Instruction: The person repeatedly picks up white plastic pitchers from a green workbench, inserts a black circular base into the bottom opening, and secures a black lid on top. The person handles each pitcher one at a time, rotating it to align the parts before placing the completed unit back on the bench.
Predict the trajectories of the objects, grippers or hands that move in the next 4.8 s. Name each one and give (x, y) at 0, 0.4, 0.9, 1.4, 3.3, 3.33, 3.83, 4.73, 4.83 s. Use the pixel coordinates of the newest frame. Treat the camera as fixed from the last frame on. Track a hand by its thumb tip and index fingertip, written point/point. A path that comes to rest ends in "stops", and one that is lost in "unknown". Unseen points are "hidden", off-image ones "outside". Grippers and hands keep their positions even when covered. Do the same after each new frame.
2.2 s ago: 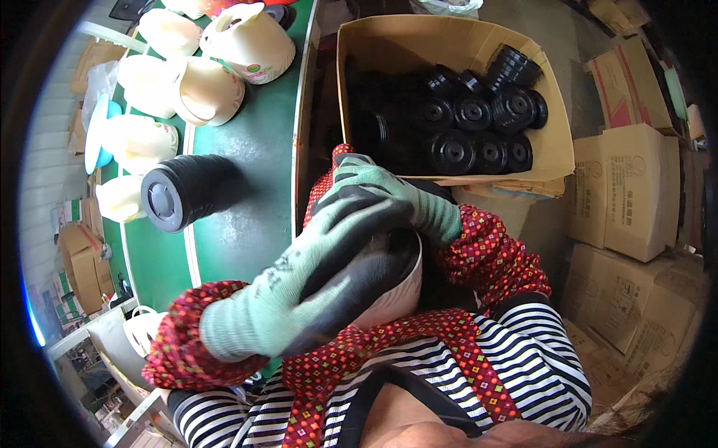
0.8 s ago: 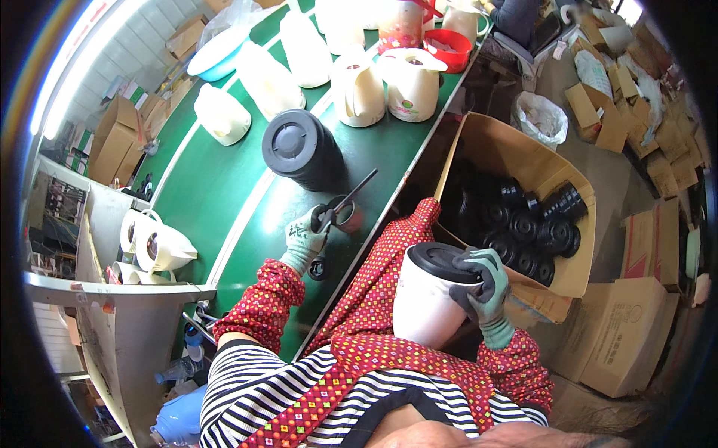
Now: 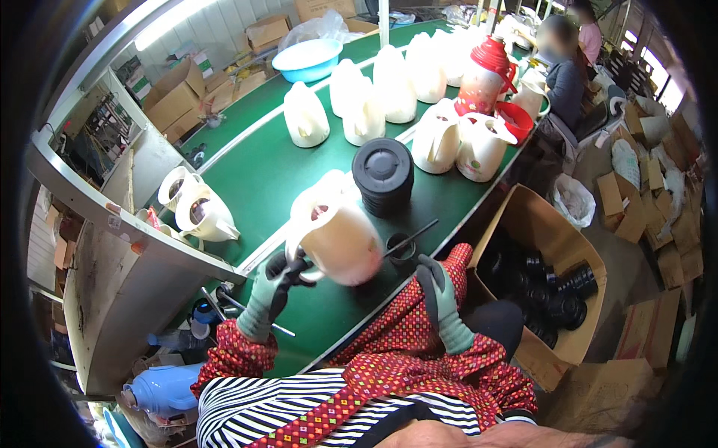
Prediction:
white plastic pitcher: (337, 235) (313, 154) (322, 146) stops
white plastic pitcher: (208, 218) (208, 218) (200, 215) (226, 206) (332, 272) (335, 270) (384, 292) (438, 315) (434, 318)
black round base: (383, 166) (383, 166) (383, 166) (383, 166) (375, 161) (379, 166) (446, 291) (491, 324) (492, 328)
left hand: (298, 260)/(306, 249) (304, 161)/(302, 167) (246, 210)/(210, 197) (238, 216)/(224, 212) (322, 272)/(336, 263) (323, 273)/(337, 263) (376, 291)/(388, 282) (410, 291)/(419, 268) (409, 292)/(417, 273)
right hand: (418, 270)/(421, 257) (408, 298)/(409, 280) (405, 303)/(405, 285) (403, 294)/(408, 268) (363, 186)/(373, 141) (366, 195)/(376, 147) (433, 322)/(456, 255) (484, 300)/(471, 270) (485, 308)/(471, 273)

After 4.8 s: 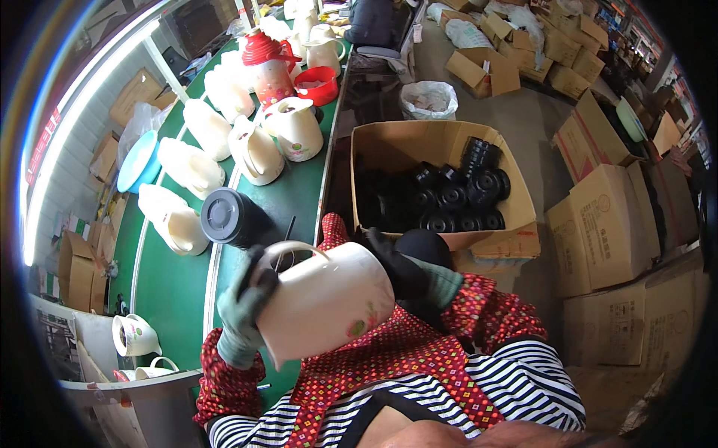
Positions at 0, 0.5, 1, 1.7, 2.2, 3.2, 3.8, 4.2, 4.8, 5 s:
white plastic pitcher: (325, 300) (340, 320) (317, 326) (310, 327) (320, 298) (327, 299) (320, 295) (385, 268) (363, 281) (361, 266)
metal ring wrench with bar handle: (287, 237) (287, 237) (287, 237) (287, 237) (287, 237) (287, 237) (287, 237) (287, 237) (296, 249) (319, 236)
black round base: (389, 269) (399, 289) (378, 309) (361, 307) (394, 277) hidden hidden (430, 236) (359, 252) (358, 241)
left hand: (283, 298)/(273, 280) (293, 305)/(290, 290) (300, 297)/(300, 282) (304, 296)/(306, 279) (283, 291)/(279, 274) (328, 335)/(329, 299) (346, 323)/(303, 257) (328, 320)/(294, 278) (289, 266)/(287, 249) (305, 257)/(305, 238)
right hand: (362, 260)/(336, 240) (379, 263)/(344, 265) (382, 350)/(354, 281) (384, 365)/(336, 295) (380, 279)/(373, 242) (351, 329)/(337, 302) (387, 285)/(384, 249) (412, 223)/(415, 222) (375, 264)/(363, 250) (361, 225)/(348, 202)

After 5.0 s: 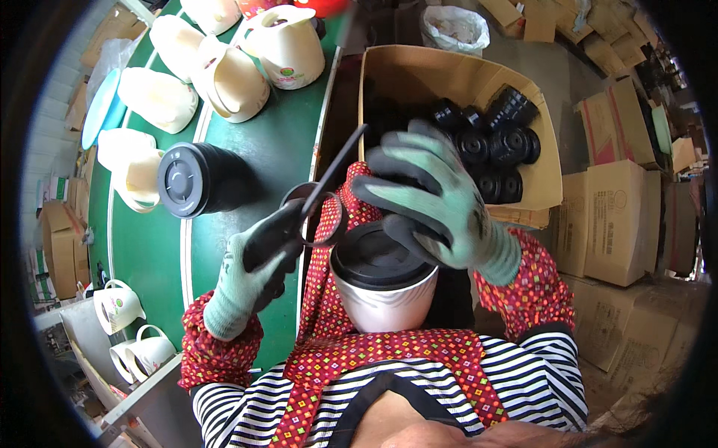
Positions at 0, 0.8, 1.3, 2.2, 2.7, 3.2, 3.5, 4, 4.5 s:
white plastic pitcher: (384, 298) (421, 298) (400, 294) (382, 297) (320, 256) (138, 250) (120, 207) (122, 194) (122, 194)
white plastic pitcher: (118, 307) (118, 307) (118, 307) (118, 307) (118, 307) (118, 307) (118, 307) (110, 286) (130, 287)
metal ring wrench with bar handle: (315, 213) (410, 223) (384, 232) (262, 224) (251, 232) stops
black round base: (381, 256) (422, 274) (386, 271) (381, 249) hidden hidden hidden hidden hidden
left hand: (297, 249)/(296, 213) (449, 269)/(466, 229) (353, 203)/(356, 176) (261, 239)/(254, 244) (302, 339)/(280, 295) (149, 265)/(152, 262) (126, 208)/(130, 213) (119, 279)/(106, 294) (142, 286)/(132, 286)
right hand: (386, 226)/(369, 189) (368, 221)/(355, 206) (403, 229)/(391, 191) (399, 270)/(407, 235) (365, 188)/(334, 199) (304, 264)/(291, 247) (308, 276)/(294, 262) (309, 279)/(294, 265) (290, 278)/(275, 252)

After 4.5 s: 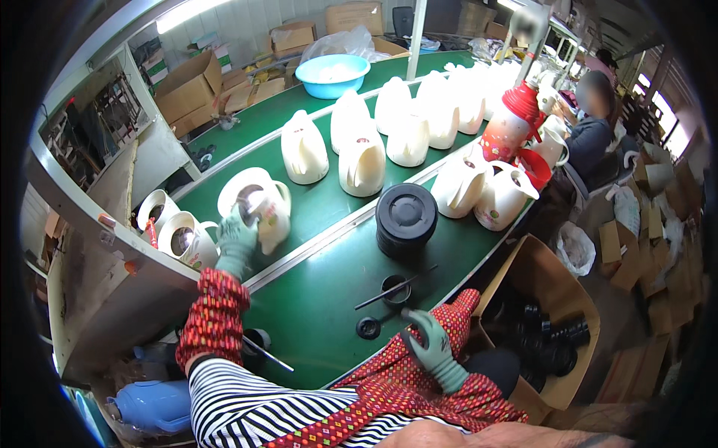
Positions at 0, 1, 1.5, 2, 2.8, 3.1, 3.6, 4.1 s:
white plastic pitcher: (256, 206) (406, 350) (348, 321) (359, 316) (431, 353) (453, 361) stops
black round base: (406, 212) (406, 212) (401, 207) (417, 287) (478, 360) (488, 368) (497, 362) (500, 368)
left hand: (257, 217)/(246, 205) (385, 345)/(403, 327) (322, 308)/(347, 298) (346, 300)/(371, 289) (399, 320)/(403, 284) (413, 317)/(423, 281) (419, 321)/(435, 301) (418, 312)/(428, 292)
right hand: (401, 336)/(408, 312) (460, 346)/(443, 322) (382, 240)/(388, 192) (406, 316)/(427, 251) (487, 351)/(479, 314) (495, 350)/(480, 322) (489, 383)/(504, 326) (496, 370)/(511, 328)

